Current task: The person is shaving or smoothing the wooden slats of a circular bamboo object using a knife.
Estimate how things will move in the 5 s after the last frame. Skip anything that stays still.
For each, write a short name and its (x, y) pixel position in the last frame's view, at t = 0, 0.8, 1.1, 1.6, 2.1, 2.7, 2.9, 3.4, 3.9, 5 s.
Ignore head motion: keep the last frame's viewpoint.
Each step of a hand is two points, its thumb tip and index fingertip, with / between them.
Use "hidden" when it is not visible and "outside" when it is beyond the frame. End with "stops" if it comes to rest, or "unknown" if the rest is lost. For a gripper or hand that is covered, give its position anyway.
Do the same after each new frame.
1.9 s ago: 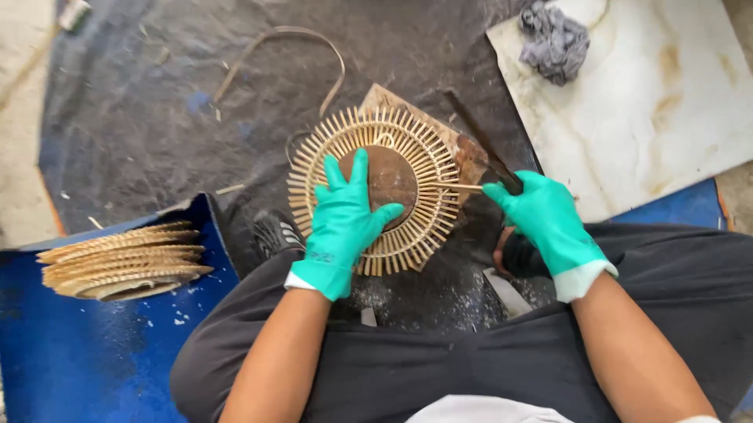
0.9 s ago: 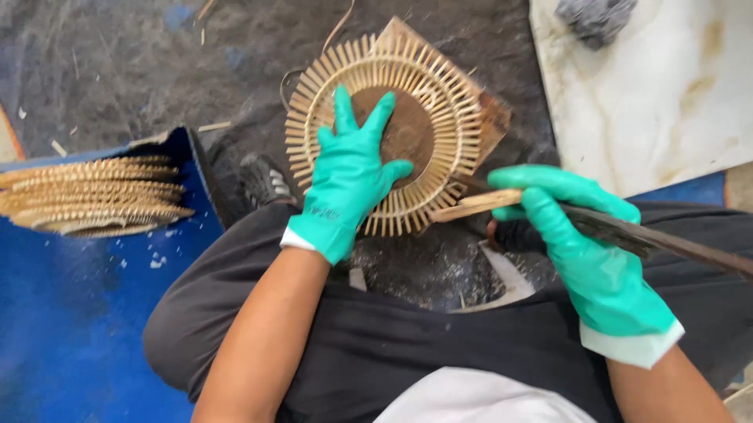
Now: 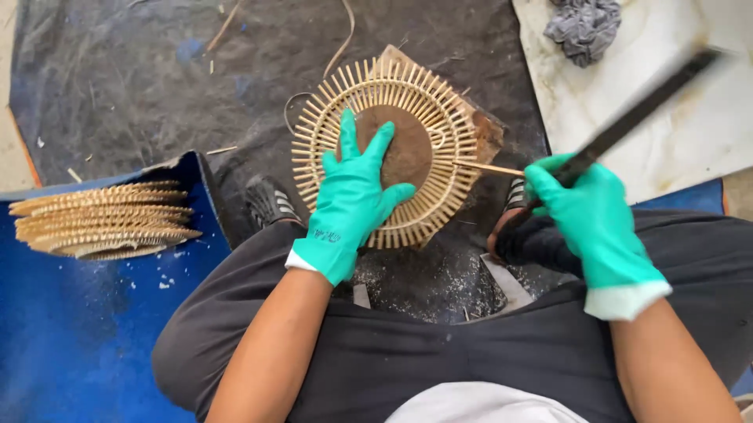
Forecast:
round spoked bamboo frame with brown center: (385, 153) (389, 150) (388, 157) (395, 151) (399, 154) (398, 166) (404, 159) (400, 164) (397, 168) (390, 166)
long dark knife: (600, 143) (603, 212) (594, 224) (602, 190) (558, 139) (569, 139) (559, 133) (558, 135) (557, 137) (598, 205)
flat bamboo stick: (508, 172) (478, 188) (468, 206) (512, 173) (497, 172) (504, 171) (498, 172) (500, 168) (498, 168) (471, 204)
left hand: (406, 195)/(393, 129) (409, 197)/(402, 130) (405, 198)/(403, 132) (415, 202)/(402, 130) (409, 214)/(411, 139) (412, 212)/(394, 145) (414, 210)/(402, 138) (414, 211)/(397, 139) (406, 218)/(399, 146) (407, 213)/(402, 143)
right hand: (531, 173)/(534, 173) (505, 186)/(499, 174) (495, 195)/(493, 185) (544, 171)/(540, 164) (508, 171)/(522, 173) (518, 167)/(527, 177) (510, 170)/(522, 176) (513, 165)/(524, 173) (510, 165)/(521, 172) (500, 196)/(497, 183)

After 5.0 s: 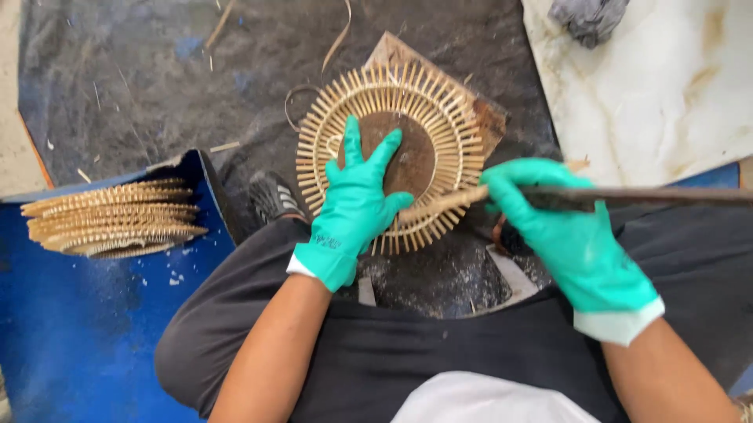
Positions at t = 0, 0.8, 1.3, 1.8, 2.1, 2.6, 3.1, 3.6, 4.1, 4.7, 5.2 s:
round spoked bamboo frame with brown center: (388, 156) (390, 154) (385, 158) (385, 157) (386, 151) (388, 154) (395, 162) (410, 181) (406, 200) (387, 157) (395, 163)
long dark knife: (606, 196) (621, 180) (624, 149) (564, 113) (625, 136) (622, 117) (595, 91) (470, 120) (477, 139) (493, 177) (493, 177)
flat bamboo stick: (471, 196) (492, 170) (511, 158) (492, 163) (500, 145) (510, 146) (505, 137) (500, 155) (496, 172) stops
left hand: (407, 204)/(400, 132) (404, 204)/(400, 139) (398, 203)/(396, 140) (401, 211)/(397, 140) (401, 205)/(399, 139) (396, 208)/(402, 144) (401, 211)/(401, 144) (383, 185)/(371, 162) (380, 143)/(371, 141) (361, 94)/(359, 91) (392, 144)/(357, 78)
right hand: (501, 188)/(498, 174) (513, 172)/(509, 163) (534, 151)/(531, 150) (504, 158)/(520, 166) (521, 144)/(515, 148) (528, 142)/(528, 148) (521, 134)/(529, 149) (488, 175)/(497, 170) (421, 132)/(445, 134) (377, 93)/(397, 93) (437, 77)/(462, 89)

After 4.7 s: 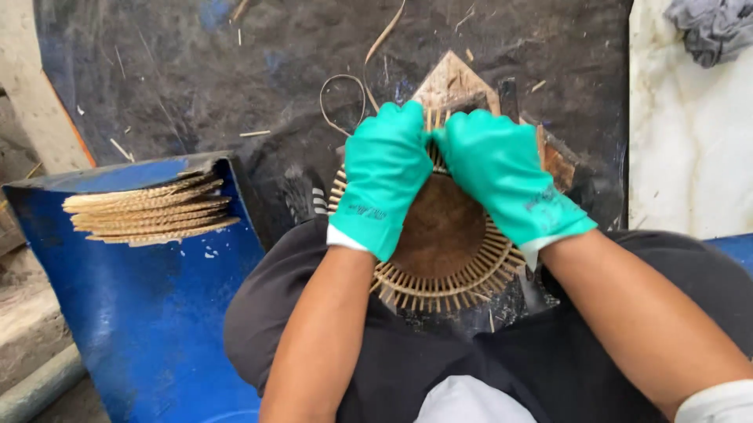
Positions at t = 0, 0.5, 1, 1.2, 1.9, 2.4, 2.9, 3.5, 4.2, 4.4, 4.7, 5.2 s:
round spoked bamboo frame with brown center: (433, 217) (441, 246) (448, 233) (446, 255) (448, 233) (451, 244) (441, 224) (441, 223) (440, 227) (438, 213) (442, 225) (434, 235)
left hand: (418, 137)/(415, 135) (441, 222)/(416, 141) (444, 237)/(420, 151) (439, 249)/(405, 159) (417, 245)/(377, 170) (418, 249)/(383, 173) (427, 253)/(381, 175) (360, 195)/(341, 163) (416, 245)/(377, 163) (416, 238)/(377, 162) (405, 235)/(366, 167) (413, 241)/(364, 170)
right hand: (436, 140)/(460, 143) (513, 157)/(540, 166) (459, 157)/(497, 161) (492, 146)/(528, 153) (527, 143)/(559, 158) (521, 155)/(551, 158) (501, 168)/(529, 173) (637, 101)/(647, 134) (479, 164)/(509, 165) (483, 155)/(512, 156) (531, 122)/(560, 126) (515, 163)/(541, 172)

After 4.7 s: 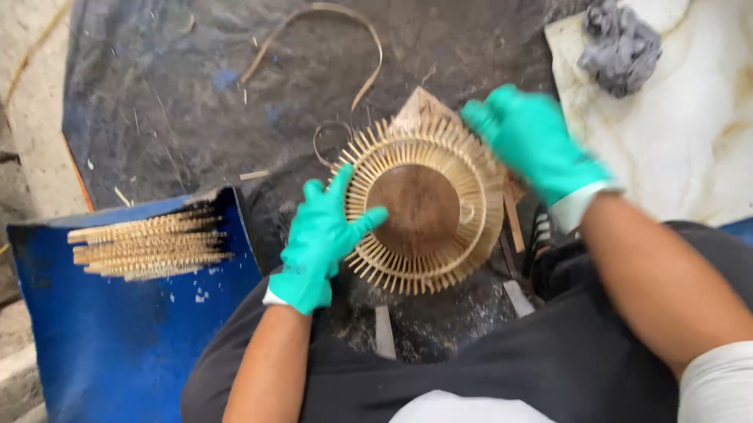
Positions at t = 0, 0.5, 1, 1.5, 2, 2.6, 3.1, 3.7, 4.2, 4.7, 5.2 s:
round spoked bamboo frame with brown center: (414, 207) (409, 219) (413, 215) (411, 220) (421, 226) (420, 213) (416, 237) (417, 238) (420, 246) (449, 260) (553, 260)
left hand: (383, 218)/(344, 166) (392, 225)/(344, 170) (398, 228)/(343, 174) (367, 217)/(328, 181) (389, 213)/(357, 176) (358, 194)/(328, 165) (446, 220)/(415, 160) (440, 210)/(398, 164) (428, 219)/(379, 185) (354, 242)/(366, 246) (585, 323)/(574, 272)
right hand: (468, 111)/(493, 115) (464, 148)/(490, 157) (437, 152)/(462, 148) (493, 110)/(516, 137) (452, 145)/(477, 149) (517, 108)/(541, 113) (462, 196)/(487, 199) (476, 230)/(509, 230) (488, 253)/(519, 248) (487, 245)/(508, 222) (574, 183)/(533, 179)

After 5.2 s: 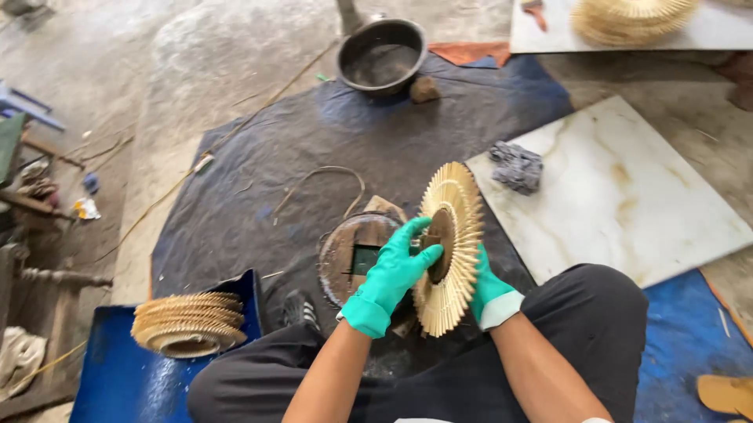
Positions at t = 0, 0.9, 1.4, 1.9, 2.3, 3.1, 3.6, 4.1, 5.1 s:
round spoked bamboo frame with brown center: (448, 249) (357, 250) (347, 250) (352, 241) (359, 236) (360, 227) stops
long dark knife: hidden (426, 239) (430, 253) (414, 280) (489, 197) (460, 300) (458, 303) (459, 301) (464, 302)
left hand: (439, 247)/(430, 220) (366, 258)/(352, 229) (365, 276)/(358, 226) (375, 261)/(348, 215) (381, 253)/(346, 210) (381, 254)/(355, 207) (382, 250)/(360, 209) (379, 253)/(366, 211) (377, 251)/(374, 213)
right hand: (465, 212)/(445, 218) (442, 274)/(445, 274) (436, 280)/(443, 284) (433, 247)/(431, 257) (457, 223)/(460, 192) (447, 276)/(443, 266) (449, 275)/(448, 266) (447, 275)/(447, 265) (452, 270)/(453, 261)

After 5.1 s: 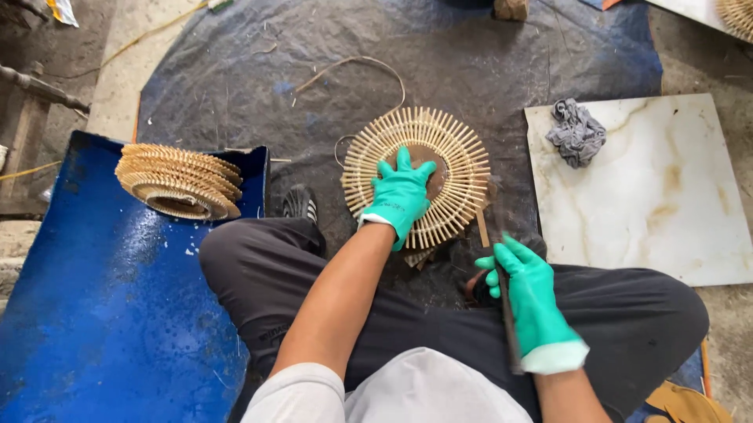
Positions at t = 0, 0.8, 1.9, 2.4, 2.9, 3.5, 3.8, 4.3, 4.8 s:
long dark knife: (505, 282) (512, 273) (510, 268) (508, 272) (512, 268) (511, 265) (511, 266) (505, 267) (506, 261)
left hand: (423, 204)/(431, 163) (433, 204)/(433, 167) (425, 206)/(401, 155) (424, 200)/(401, 155) (421, 202)/(408, 154) (421, 200)/(411, 154) (418, 202)/(413, 157) stops

